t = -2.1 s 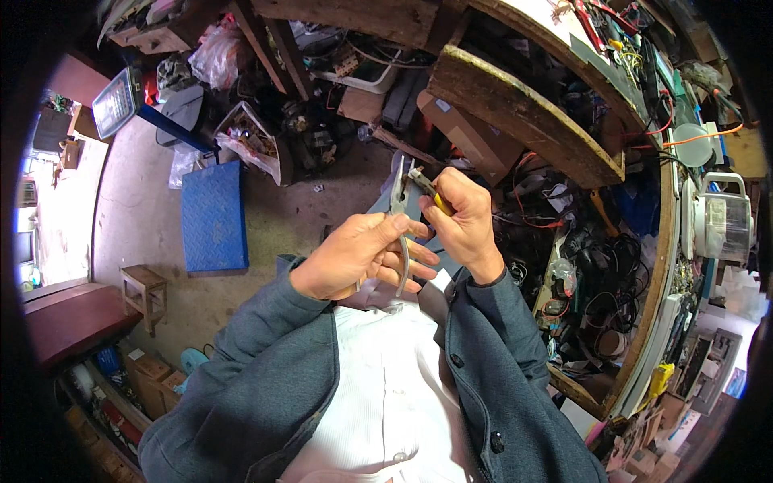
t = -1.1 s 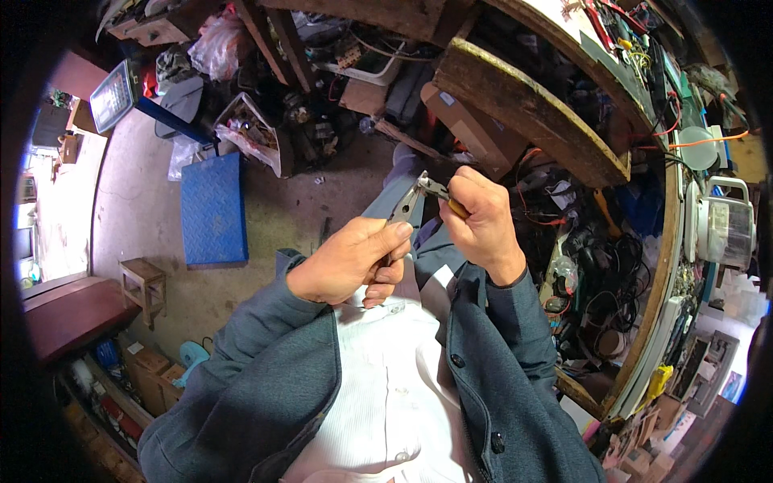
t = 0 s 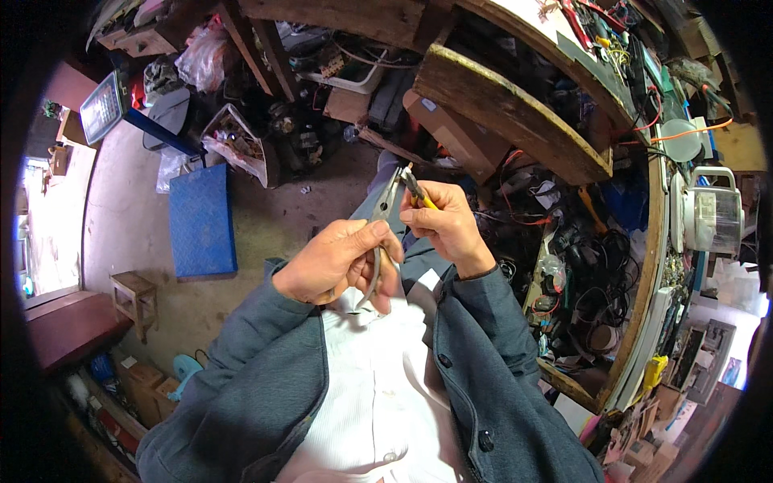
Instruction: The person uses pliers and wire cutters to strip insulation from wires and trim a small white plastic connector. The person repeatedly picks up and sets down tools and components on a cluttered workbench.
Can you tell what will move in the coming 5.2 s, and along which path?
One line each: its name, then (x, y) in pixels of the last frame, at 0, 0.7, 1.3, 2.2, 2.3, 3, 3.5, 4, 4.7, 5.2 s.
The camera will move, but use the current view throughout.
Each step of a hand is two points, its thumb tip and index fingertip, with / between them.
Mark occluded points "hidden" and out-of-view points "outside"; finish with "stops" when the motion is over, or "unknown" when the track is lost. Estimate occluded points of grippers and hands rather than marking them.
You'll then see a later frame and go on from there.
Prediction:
silver needle-nose pliers: (382, 215) (381, 223) (383, 224) (382, 224) (382, 226) (382, 220) (384, 222) (386, 223) (390, 228) (387, 218)
yellow-handled wire cutters: (422, 197) (430, 202) (423, 207) (431, 211) (432, 211) (429, 205) (426, 212) (427, 212) (429, 221) (423, 210)
short white-insulated wire piece: (406, 171) (402, 185) (417, 181) (408, 189) (411, 188) (415, 180) (402, 195) (404, 194) (415, 196) (412, 184)
left hand: (377, 219)/(393, 255) (386, 230)/(377, 264) (384, 234)/(372, 273) (386, 235)/(372, 270) (386, 235)/(372, 270) (382, 226)/(401, 256) (389, 231)/(402, 250) (396, 229)/(385, 259) (399, 244)/(377, 266) (396, 227)/(379, 255)
right hand: (401, 216)/(405, 212) (434, 206)/(448, 205) (422, 238)/(412, 226) (424, 216)/(439, 215) (418, 230)/(428, 226) (408, 222)/(421, 223) (422, 221)/(441, 220) (427, 222)/(443, 219) (420, 245)/(418, 237) (406, 228)/(411, 224)

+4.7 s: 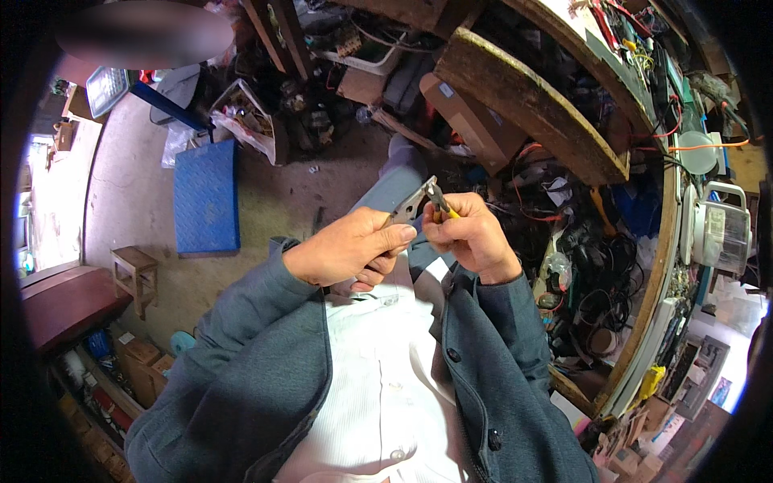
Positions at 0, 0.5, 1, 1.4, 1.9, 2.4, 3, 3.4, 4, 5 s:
silver needle-nose pliers: (403, 214) (401, 203) (397, 201) (381, 185) (383, 192) (387, 194) (395, 197) (394, 202) (387, 189) (388, 190)
yellow-handled wire cutters: (443, 209) (438, 197) (440, 194) (435, 198) (464, 159) (468, 161) (457, 172) (461, 176) (449, 181) (415, 194)
short white-insulated wire piece: (431, 182) (429, 169) (431, 166) (417, 159) (421, 177) (424, 168) (423, 173) (422, 176) (403, 159) (402, 161)
left hand: (412, 231)/(387, 252) (410, 213)/(390, 241) (410, 212)/(392, 237) (385, 194)/(370, 195) (380, 206)/(367, 197) (397, 209)/(393, 202) (405, 210)/(396, 208) (405, 214)/(397, 219) (397, 201)/(392, 207) (397, 203)/(397, 197)
right hand: (432, 233)/(431, 224) (420, 214)/(425, 211) (418, 212)/(448, 211) (420, 213)/(435, 215) (432, 173)/(438, 170) (436, 170)/(445, 173) (430, 177)/(440, 183) (433, 181)/(439, 183) (430, 188)/(428, 196) (403, 200)/(413, 205)

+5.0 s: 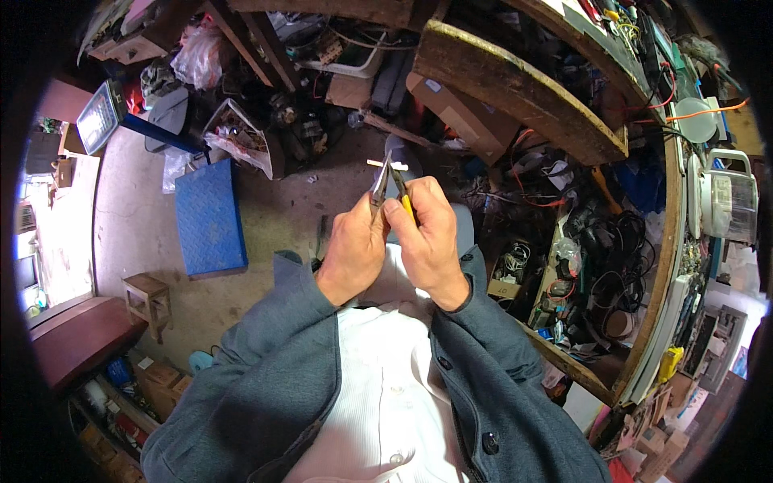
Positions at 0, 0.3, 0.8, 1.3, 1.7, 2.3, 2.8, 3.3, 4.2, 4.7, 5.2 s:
silver needle-nose pliers: (378, 196) (376, 196) (385, 203) (384, 205) (384, 204) (386, 205) (389, 205) (387, 206) (402, 222) (373, 204) (361, 205)
yellow-handled wire cutters: (405, 197) (400, 189) (412, 189) (411, 194) (417, 193) (422, 190) (418, 195) (421, 198) (455, 195) (465, 180) (448, 168)
short white-insulated wire piece: (388, 164) (388, 163) (403, 163) (402, 167) (402, 167) (403, 171) (400, 173) (399, 172) (435, 166) (449, 153) (426, 139)
left hand: (388, 208)/(388, 202) (389, 208)/(399, 218) (395, 214)/(393, 244) (394, 215)/(391, 244) (394, 215)/(389, 245) (393, 216)/(398, 243) (395, 215)/(401, 242) (396, 215)/(393, 246) (411, 232)/(399, 268) (375, 211)/(369, 251) (356, 210)/(350, 254)
right hand: (392, 205)/(404, 209) (388, 200)/(401, 199) (402, 195)/(429, 221) (417, 190)/(409, 211) (413, 200)/(420, 217) (416, 197)/(431, 220) (411, 202)/(428, 219) (409, 206)/(429, 214) (440, 206)/(457, 214) (451, 192)/(456, 200) (428, 179)/(456, 192)

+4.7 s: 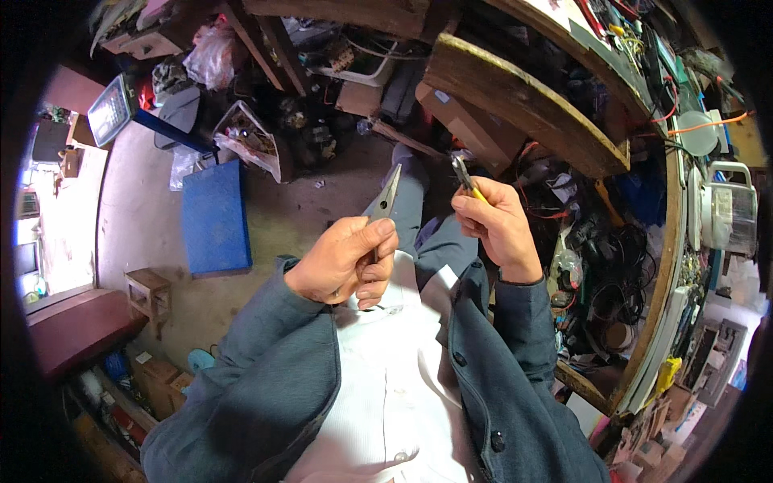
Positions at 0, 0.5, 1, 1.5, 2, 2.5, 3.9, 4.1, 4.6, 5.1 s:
silver needle-nose pliers: (382, 209) (371, 209) (376, 216) (361, 205) (380, 222) (351, 203) (328, 211) (333, 210) (351, 193) (360, 177)
yellow-handled wire cutters: (471, 188) (455, 177) (468, 146) (435, 153) (442, 157) (642, 79) hidden outside (523, 14) (451, 127)
short white-insulated wire piece: (457, 162) (434, 148) (448, 113) (385, 182) hidden hidden hidden hidden hidden hidden
short white-insulated wire piece: hidden hidden hidden hidden hidden hidden hidden hidden (480, 50) (418, 165)
left hand: (384, 216)/(376, 254) (366, 213)/(358, 256) (376, 224)/(363, 263) (357, 211)/(349, 254) (371, 216)/(408, 250) (350, 203)/(375, 217) (339, 211)/(357, 220) (351, 212)/(370, 221) (371, 200)/(383, 206) (383, 185)/(393, 192)
right hand: (457, 199)/(462, 207) (436, 186)/(462, 200) (450, 152)/(482, 165) (407, 178)/(413, 176) (413, 182)/(426, 177) (624, 65)/(631, 78) outside outside (487, 27)/(501, 27) (417, 153)/(432, 146)

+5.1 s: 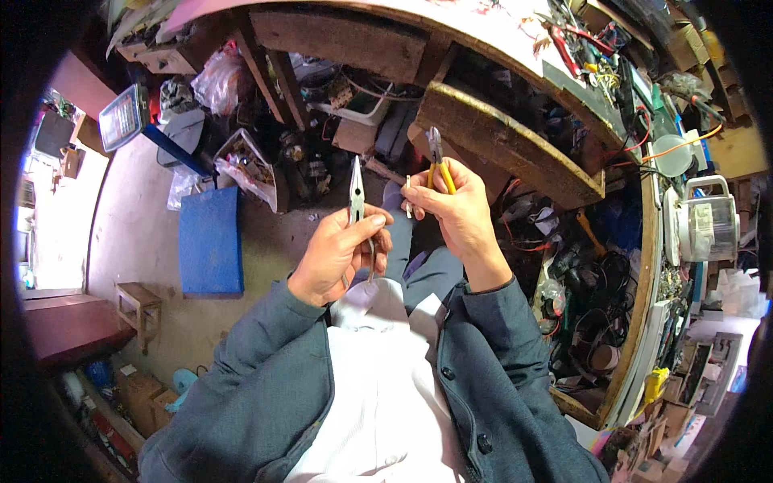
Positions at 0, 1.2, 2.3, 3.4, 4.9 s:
silver needle-nose pliers: (358, 208) (358, 213) (364, 236) (349, 219) (345, 227)
yellow-handled wire cutters: (438, 165) (418, 198) (430, 199) (388, 269) (396, 253)
short white-insulated wire piece: (408, 198) (384, 215) (393, 217) (382, 232) (371, 243)
left hand: (377, 215)/(385, 222) (375, 219)/(381, 231) (378, 253)/(388, 249) (376, 229)/(378, 227) (372, 242)/(372, 241)
right hand: (408, 188)/(421, 182) (389, 221)/(398, 212) (406, 225)/(413, 214) (387, 271)/(397, 264) (400, 267)/(410, 266)

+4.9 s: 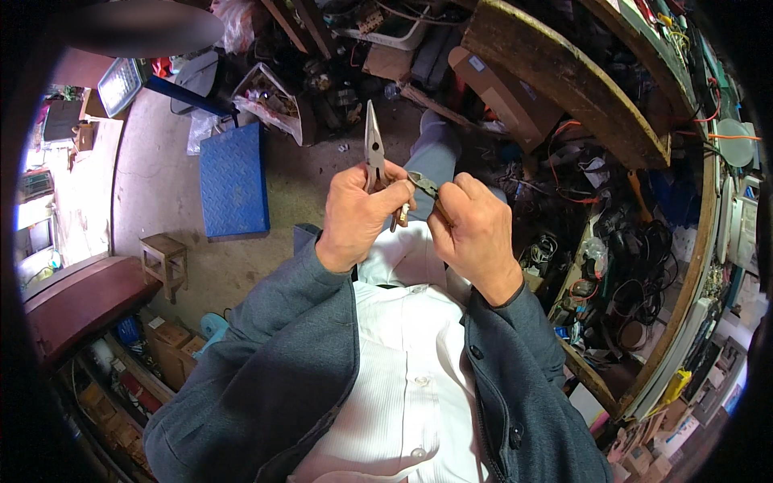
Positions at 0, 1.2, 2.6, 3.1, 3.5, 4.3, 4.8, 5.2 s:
silver needle-nose pliers: (376, 164) (378, 168) (377, 173) (381, 173) (380, 173) (372, 163) (385, 177) (420, 206)
yellow-handled wire cutters: (437, 197) (429, 209) (432, 217) (434, 218) (431, 217) (456, 187) (478, 180) (493, 181)
short white-insulated wire piece: (407, 184) (410, 192) (410, 195) (413, 196) (412, 197) (416, 192) (432, 175) (446, 168)
left hand: (408, 183)/(409, 181) (407, 193)/(408, 197) (406, 199)/(403, 198) (409, 200)/(406, 200) (408, 200)/(407, 203) (403, 175)/(404, 178) (405, 185)/(416, 191) (427, 222)/(428, 222)
right hand: (441, 214)/(453, 214) (422, 225)/(416, 231) (421, 232)/(432, 244) (426, 233)/(434, 244) (426, 232)/(424, 238) (425, 196)/(431, 198) (450, 185)/(455, 190) (462, 179)/(474, 196)

